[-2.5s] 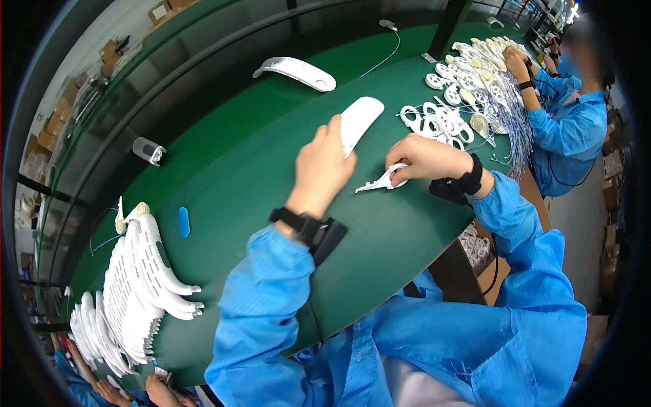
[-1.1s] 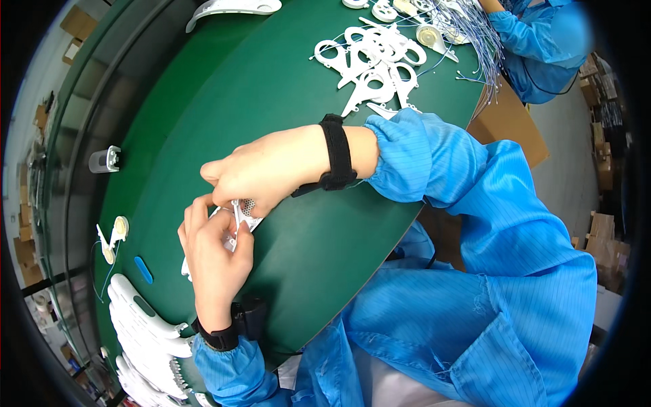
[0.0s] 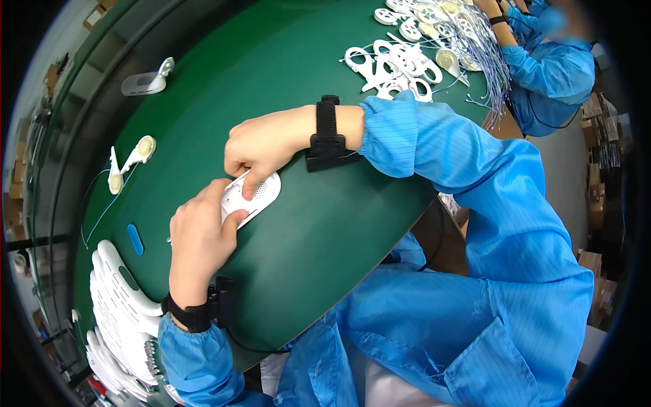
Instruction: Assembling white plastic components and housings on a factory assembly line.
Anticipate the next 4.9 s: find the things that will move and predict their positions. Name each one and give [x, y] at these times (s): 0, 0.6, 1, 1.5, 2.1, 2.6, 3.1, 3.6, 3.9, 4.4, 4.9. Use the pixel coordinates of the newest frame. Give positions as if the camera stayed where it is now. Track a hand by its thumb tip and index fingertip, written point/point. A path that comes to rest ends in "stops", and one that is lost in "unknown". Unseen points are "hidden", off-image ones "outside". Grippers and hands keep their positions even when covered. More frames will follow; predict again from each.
white curved plastic housing: [234, 209] [121, 103] stops
white curved plastic housing: [145, 83] [145, 83] [183, 32] [191, 35] [202, 5] [182, 187] [194, 235] [191, 242] [191, 239] [198, 229] [196, 231]
white plastic ring lever: hidden hidden hidden hidden hidden hidden [348, 116] [205, 208] [205, 220] [216, 220] [206, 211]
left hand: [242, 214]/[227, 185] [178, 209]/[178, 203] [190, 208]/[187, 200] [193, 200]/[189, 197] [183, 201]/[178, 196] [183, 190]/[179, 180] [185, 227]/[182, 224] [178, 229]/[171, 222] [201, 232]/[192, 232] [212, 237]/[203, 239] [209, 226]/[194, 215]
right hand: [250, 196]/[260, 172] [150, 91]/[161, 71] [222, 46]/[222, 24] [208, 31]/[206, 20] [223, 9]/[219, 6] [258, 175]/[245, 158] [359, 116]/[351, 105] [218, 212]/[214, 199] [224, 217]/[226, 207] [229, 218]/[212, 202] [213, 218]/[225, 194]

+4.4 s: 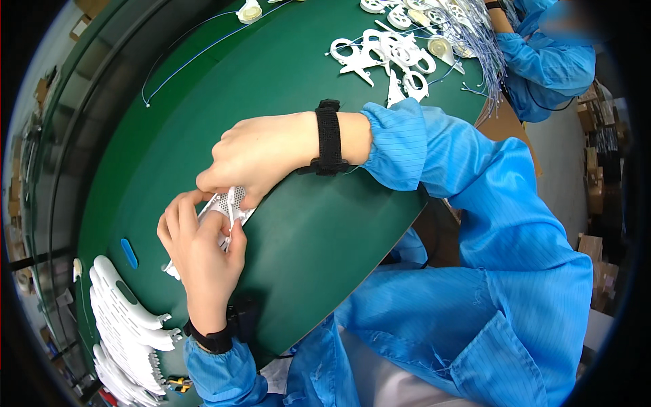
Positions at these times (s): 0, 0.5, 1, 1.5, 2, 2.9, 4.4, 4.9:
white curved plastic housing: [217, 216] [214, 218] [206, 224] [164, 53] [126, 57] stops
white curved plastic housing: hidden hidden hidden [54, 276] [54, 276] [54, 276] [137, 295] [183, 290]
white plastic ring lever: [232, 207] [218, 198] [213, 199] hidden hidden hidden hidden hidden
white plastic ring lever: hidden hidden hidden hidden [389, 114] [370, 100] [310, 170] [270, 170]
left hand: [228, 227]/[218, 230] [223, 215]/[204, 204] [212, 220]/[194, 194] [193, 211]/[196, 216] [181, 227]/[184, 235] [102, 284]/[104, 280] [109, 282]/[113, 286] [186, 285]/[161, 251]
right hand: [247, 204]/[226, 187] [227, 205]/[240, 177] [225, 202]/[236, 176] [201, 45]/[205, 36] [385, 115]/[376, 92] [379, 113]/[369, 100] [317, 173]/[317, 163] [279, 171]/[276, 158]

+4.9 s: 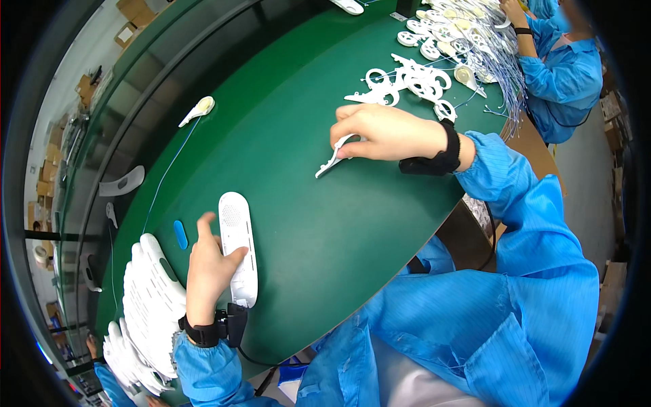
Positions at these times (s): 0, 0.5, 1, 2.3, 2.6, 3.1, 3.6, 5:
white curved plastic housing: [239, 249] [238, 227] [230, 220] [234, 220] [206, 118] [246, 58] outside outside
white curved plastic housing: [123, 183] [123, 183] [123, 183] [123, 183] [123, 183] [123, 183] [174, 94] [250, 218]
white plastic ring lever: [337, 156] [297, 182] [241, 206] [237, 217] hidden hidden hidden hidden
left hand: [239, 251]/[223, 218] [227, 246]/[220, 214] [243, 231]/[236, 225] [239, 232]/[228, 214] [163, 263]/[188, 253] [247, 225]/[244, 246] [249, 231]/[253, 237] [253, 228]/[250, 223]
right hand: [344, 157]/[341, 149] [302, 179]/[300, 173] [253, 210]/[250, 200] [249, 220]/[248, 207] [253, 108]/[260, 104] [227, 64]/[223, 48] [209, 71]/[212, 71] [273, 207]/[276, 196]

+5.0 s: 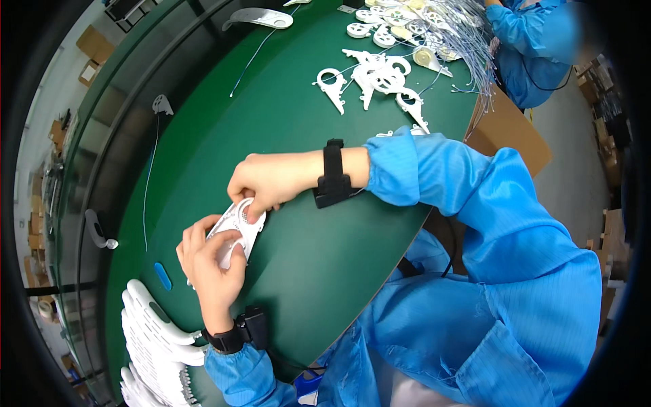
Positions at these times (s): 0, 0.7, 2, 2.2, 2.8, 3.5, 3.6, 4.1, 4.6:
white curved plastic housing: [232, 234] [235, 225] [245, 223] [241, 226] [188, 94] [220, 58] stops
white curved plastic housing: [97, 230] [97, 230] [97, 230] [97, 230] [97, 230] [165, 205] [182, 248] [218, 250] [215, 245]
left hand: [238, 244]/[234, 239] [245, 231]/[235, 236] [245, 230]/[229, 226] [248, 227]/[229, 223] [191, 260]/[188, 255] [160, 257]/[178, 244] [162, 247]/[178, 235] [207, 263]/[193, 245] [199, 255]/[196, 249]
right hand: [254, 220]/[255, 207] [265, 221]/[260, 202] [247, 221]/[252, 200] [244, 223]/[252, 197] [216, 90]/[234, 86] [191, 225]/[197, 225] [220, 277]/[225, 275] [351, 61]/[357, 50] [356, 39]/[358, 42]

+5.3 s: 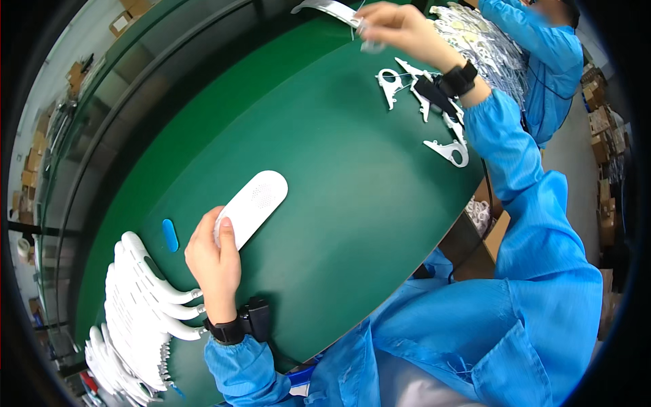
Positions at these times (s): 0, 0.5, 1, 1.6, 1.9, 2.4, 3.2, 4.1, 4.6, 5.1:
white curved plastic housing: [247, 212] [244, 214] [250, 207] [247, 204] [247, 206] [252, 206] [250, 214] [237, 47] [263, 30] [279, 23]
white plastic ring lever: [370, 39] [338, 163] [254, 198] [254, 205] [255, 204] [256, 203] [242, 205] hidden hidden hidden
left hand: [222, 220]/[219, 213] [216, 223]/[213, 216] [233, 228]/[228, 212] [250, 225]/[242, 229] [252, 226]/[243, 230] [254, 217]/[228, 211] [251, 226]/[229, 211] [248, 211]/[252, 222] [254, 210]/[258, 219] [250, 221]/[252, 233]
right hand: [362, 38]/[359, 37] [351, 163]/[327, 139] [267, 201]/[262, 193] [269, 206]/[255, 197] [271, 205]/[256, 197] [273, 203]/[240, 189] [253, 210]/[253, 191] [285, 62]/[277, 54] [309, 45]/[308, 50] [447, 75]/[441, 64]

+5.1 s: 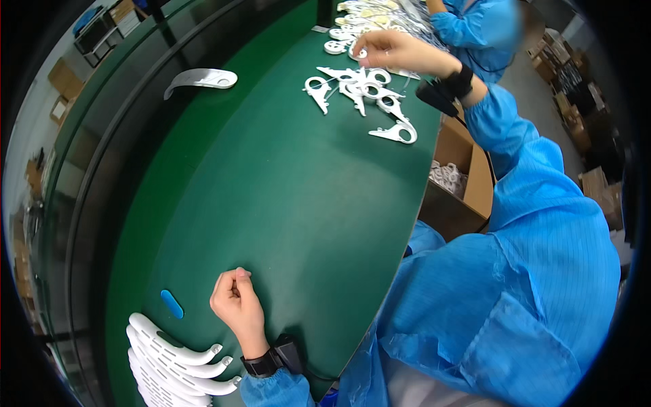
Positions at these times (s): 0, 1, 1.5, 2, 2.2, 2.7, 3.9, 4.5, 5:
white plastic ring lever: [396, 133] [365, 128] [351, 125] [197, 248] [201, 242] [207, 233] [203, 233] [207, 233] [201, 236]
left hand: [237, 270]/[243, 280] [251, 260]/[257, 271] [252, 275]/[253, 285] [186, 240]/[202, 236] [190, 245]/[208, 248] [205, 242]/[215, 250] [206, 234]/[218, 247] [209, 237]/[219, 250] [201, 243]/[214, 255]
right hand: [365, 69]/[357, 60] [414, 83]/[406, 68] [368, 131]/[367, 116] [223, 228]/[203, 231] [224, 224]/[215, 218] [210, 202]/[217, 201] [208, 206]/[212, 202] [210, 216]/[209, 215] [209, 229]/[207, 228]

